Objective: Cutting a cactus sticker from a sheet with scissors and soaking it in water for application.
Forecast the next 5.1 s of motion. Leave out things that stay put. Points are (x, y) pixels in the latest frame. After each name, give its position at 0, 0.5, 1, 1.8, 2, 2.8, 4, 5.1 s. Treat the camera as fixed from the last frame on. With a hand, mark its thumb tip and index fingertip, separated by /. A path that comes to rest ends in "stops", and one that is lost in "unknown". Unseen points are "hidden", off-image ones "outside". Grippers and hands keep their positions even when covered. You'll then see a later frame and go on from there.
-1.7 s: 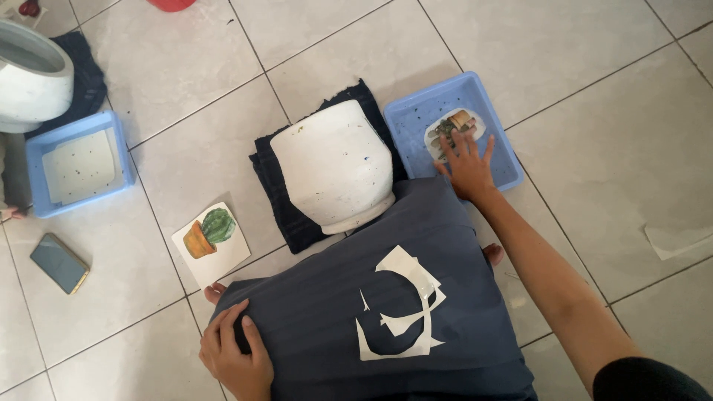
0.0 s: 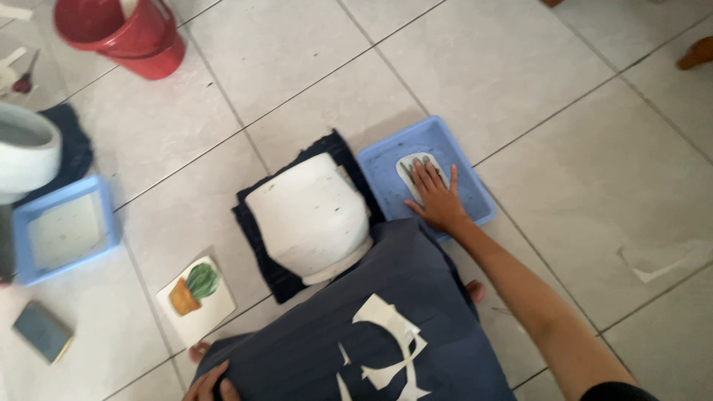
cut-out cactus sticker with rounded edges: (422, 177) (422, 177) (423, 179) (418, 184) (418, 185) (428, 197) stops
right hand: (404, 201)/(412, 166) (414, 193)/(413, 166) (427, 177)/(418, 167) (419, 175)/(405, 163) (416, 177)/(408, 169) (429, 187)/(430, 172) (432, 182)/(432, 183) (423, 184)/(436, 177)

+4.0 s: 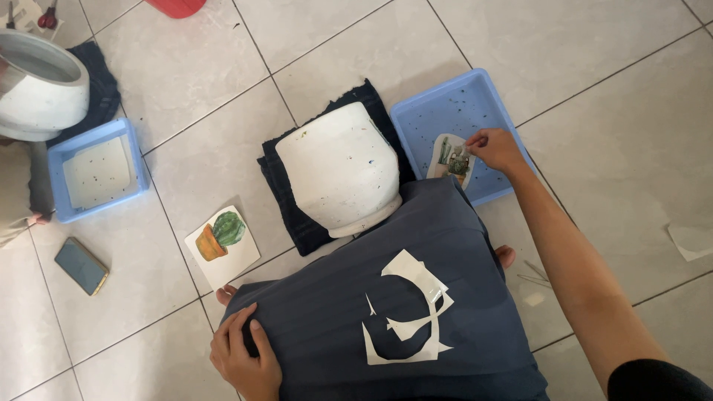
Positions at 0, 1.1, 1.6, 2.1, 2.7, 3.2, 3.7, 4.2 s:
cut-out cactus sticker with rounded edges: (452, 162) (455, 163) (450, 154) (445, 148) (445, 146) (447, 144) (452, 142) (456, 132)
right hand: (466, 147)/(467, 148) (457, 149)/(471, 142) (469, 140)/(467, 134) (459, 144)/(466, 133) (461, 132)/(460, 128) (458, 125)/(456, 124) (455, 118)/(450, 114) (457, 107)/(448, 100)

